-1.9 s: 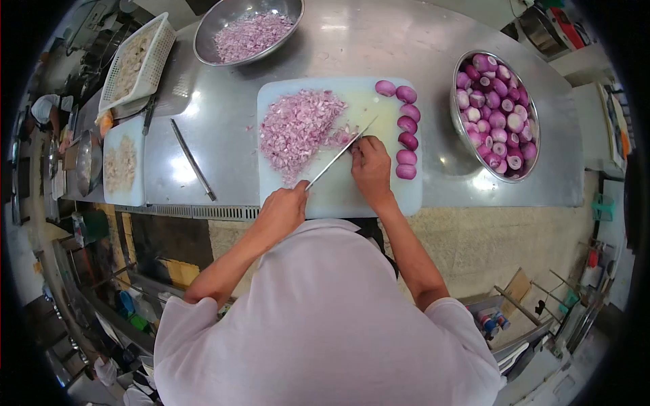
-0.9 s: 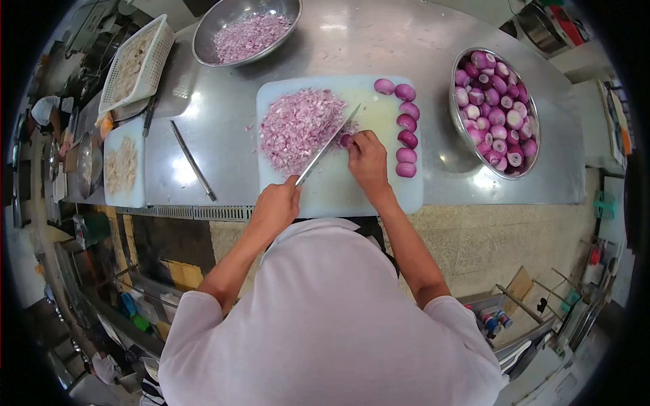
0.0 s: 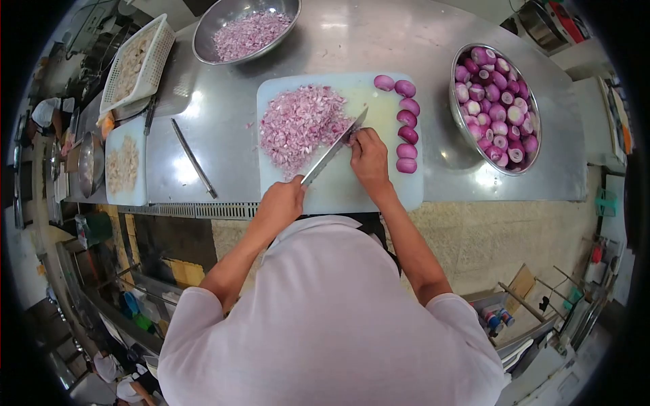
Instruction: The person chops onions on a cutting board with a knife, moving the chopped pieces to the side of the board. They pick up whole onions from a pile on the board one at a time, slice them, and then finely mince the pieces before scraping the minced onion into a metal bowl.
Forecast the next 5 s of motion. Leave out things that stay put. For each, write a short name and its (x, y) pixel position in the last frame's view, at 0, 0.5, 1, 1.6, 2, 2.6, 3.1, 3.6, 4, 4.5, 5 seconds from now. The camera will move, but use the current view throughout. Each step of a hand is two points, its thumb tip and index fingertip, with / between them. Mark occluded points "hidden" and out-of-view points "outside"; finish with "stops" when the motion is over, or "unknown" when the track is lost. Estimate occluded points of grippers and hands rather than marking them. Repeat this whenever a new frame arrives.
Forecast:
large kitchen knife: (332, 150) (330, 149) (333, 154) (335, 158) (342, 157) (335, 156) (329, 139) (330, 141) (332, 144) (338, 142) (331, 136)
red onion half: (406, 165) (406, 165) (406, 165) (406, 165) (398, 164) (387, 162) (339, 144) (339, 144) (340, 145) stops
right hand: (357, 141)/(354, 137) (353, 142)/(352, 139) (358, 144)/(356, 142) (359, 145)/(358, 143) (386, 148)/(385, 146) (392, 167)/(393, 159) (349, 142)/(345, 136) (351, 142)/(346, 138) (351, 143)/(348, 139) stops

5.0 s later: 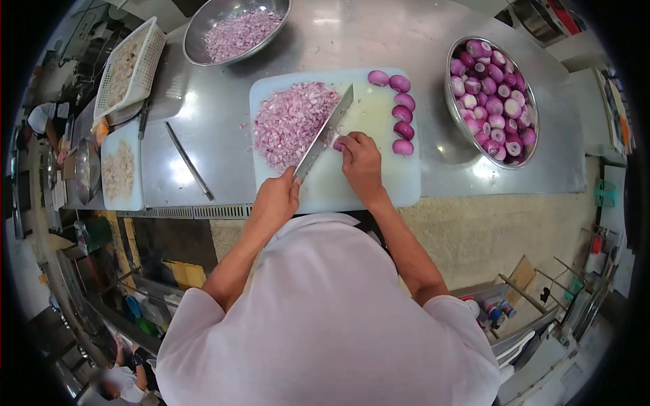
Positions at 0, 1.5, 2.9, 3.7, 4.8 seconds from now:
large kitchen knife: (325, 134) (342, 128) (351, 126) (310, 132) (335, 127)
red onion half: (402, 147) (402, 147) (402, 147) (387, 145) (337, 142)
left hand: (300, 179)/(296, 177) (318, 167)/(313, 167) (329, 164)/(323, 165) (285, 176)/(280, 172) (310, 169)/(307, 165)
right hand: (349, 143)/(344, 140) (349, 142)/(347, 139) (351, 146)/(350, 145) (393, 147)/(396, 140) (343, 137)/(342, 133)

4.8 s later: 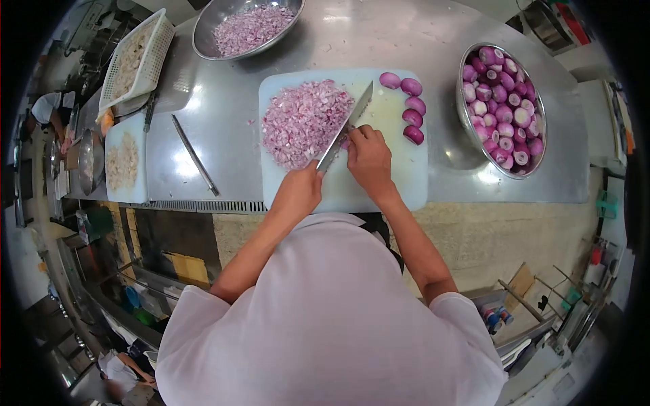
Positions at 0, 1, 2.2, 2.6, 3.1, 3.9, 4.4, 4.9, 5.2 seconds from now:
large kitchen knife: (345, 128) (352, 122) (352, 126) (359, 129) (361, 129) (355, 136) (358, 139) stops
red onion half: (346, 143) (351, 144) (352, 143) (356, 145) (356, 145) (356, 148) (358, 149) (360, 151) hidden
left hand: (319, 170)/(316, 166) (329, 166)/(324, 165) (327, 163)/(325, 159) (332, 167)/(327, 165) (335, 167)/(330, 166) (326, 172)/(322, 172) (327, 177)/(322, 177) (331, 180)/(327, 180) (332, 173)/(326, 174)
right hand: (353, 139)/(352, 135) (358, 140)/(357, 138) (361, 143)/(358, 140) (362, 142)/(360, 138) (363, 142)/(362, 140) (360, 149)/(360, 145) (364, 152)/(363, 150) (367, 152)/(366, 150) (381, 151)/(380, 150)

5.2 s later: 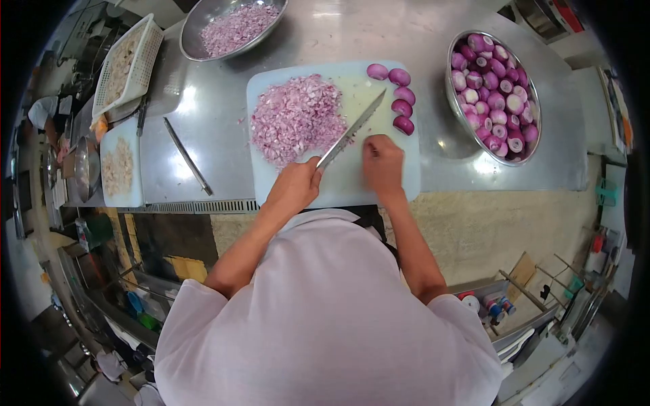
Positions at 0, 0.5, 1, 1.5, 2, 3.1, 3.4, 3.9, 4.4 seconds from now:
large kitchen knife: (349, 133) (314, 132) (325, 127) (333, 132) (336, 133) (343, 144) (331, 136) (339, 141) (345, 136)
dark red onion half: (403, 125) (392, 125) (338, 135) (338, 135) (340, 136) stops
left hand: (320, 167)/(315, 168) (287, 177)/(283, 176) (299, 173)/(294, 170) (304, 176)/(304, 170) (307, 171)/(303, 170) (307, 184)/(309, 174) (300, 175)/(298, 169) (308, 180)/(307, 172) (314, 175)/(312, 169)
right hand: (370, 143)/(369, 141) (401, 126)/(401, 119) (345, 135)/(343, 128) (345, 137)/(342, 129) (348, 137)/(347, 133) (355, 142)/(354, 139) stops

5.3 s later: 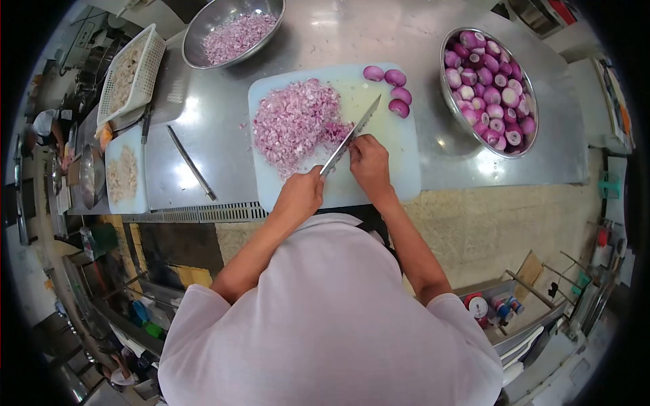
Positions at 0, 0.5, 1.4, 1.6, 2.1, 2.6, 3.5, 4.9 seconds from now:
large kitchen knife: (350, 137) (356, 136) (329, 161) (311, 127) (334, 128) (339, 135) (340, 146) (335, 142)
red onion half: (399, 108) (399, 108) (396, 106) (381, 115) (346, 132) (348, 132) (351, 133) (355, 140)
left hand: (322, 174)/(318, 175) (326, 176)/(322, 175) (295, 191)/(294, 189) (286, 174)/(283, 172) (310, 171)/(307, 166) (305, 181)/(306, 173) stops
right hand: (355, 145)/(353, 143) (359, 147)/(357, 146) (401, 109)/(400, 99) (389, 115)/(387, 108) (355, 132)/(352, 128) (355, 138)/(354, 131) (359, 139)/(359, 135) (364, 140)/(362, 136)

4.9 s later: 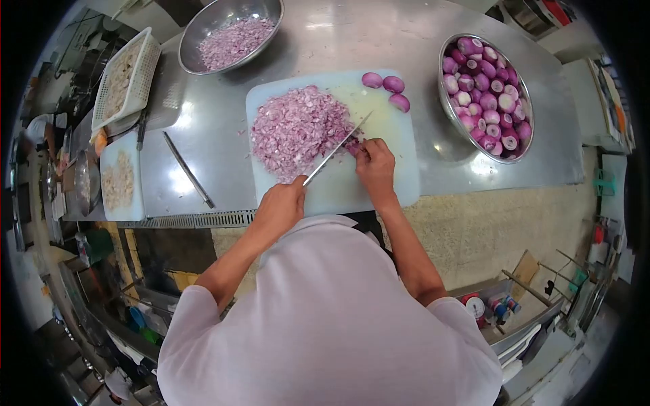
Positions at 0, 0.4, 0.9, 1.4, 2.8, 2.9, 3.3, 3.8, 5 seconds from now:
large kitchen knife: (335, 150) (346, 156) (349, 155) (332, 149) (355, 168) (330, 146) (344, 160) (329, 145) (340, 155)
red onion half: (399, 103) (399, 103) (399, 103) (399, 103) (399, 103) (399, 103) (398, 102) (349, 141) (352, 140)
left hand: (303, 189)/(305, 176) (312, 192)/(313, 182) (317, 192)/(315, 186) (302, 189)/(301, 180) (322, 195)/(320, 189) (303, 182)/(299, 181) (314, 193)/(312, 187) (309, 185)/(308, 175) (313, 194)/(314, 181)
right hand: (363, 147)/(362, 143) (363, 150)/(361, 145) (363, 153)/(361, 149) (362, 151)/(360, 146) (427, 144)/(427, 138) (427, 141)/(427, 134) (410, 103)/(408, 92) (358, 141)/(354, 136) (359, 143)/(359, 141)

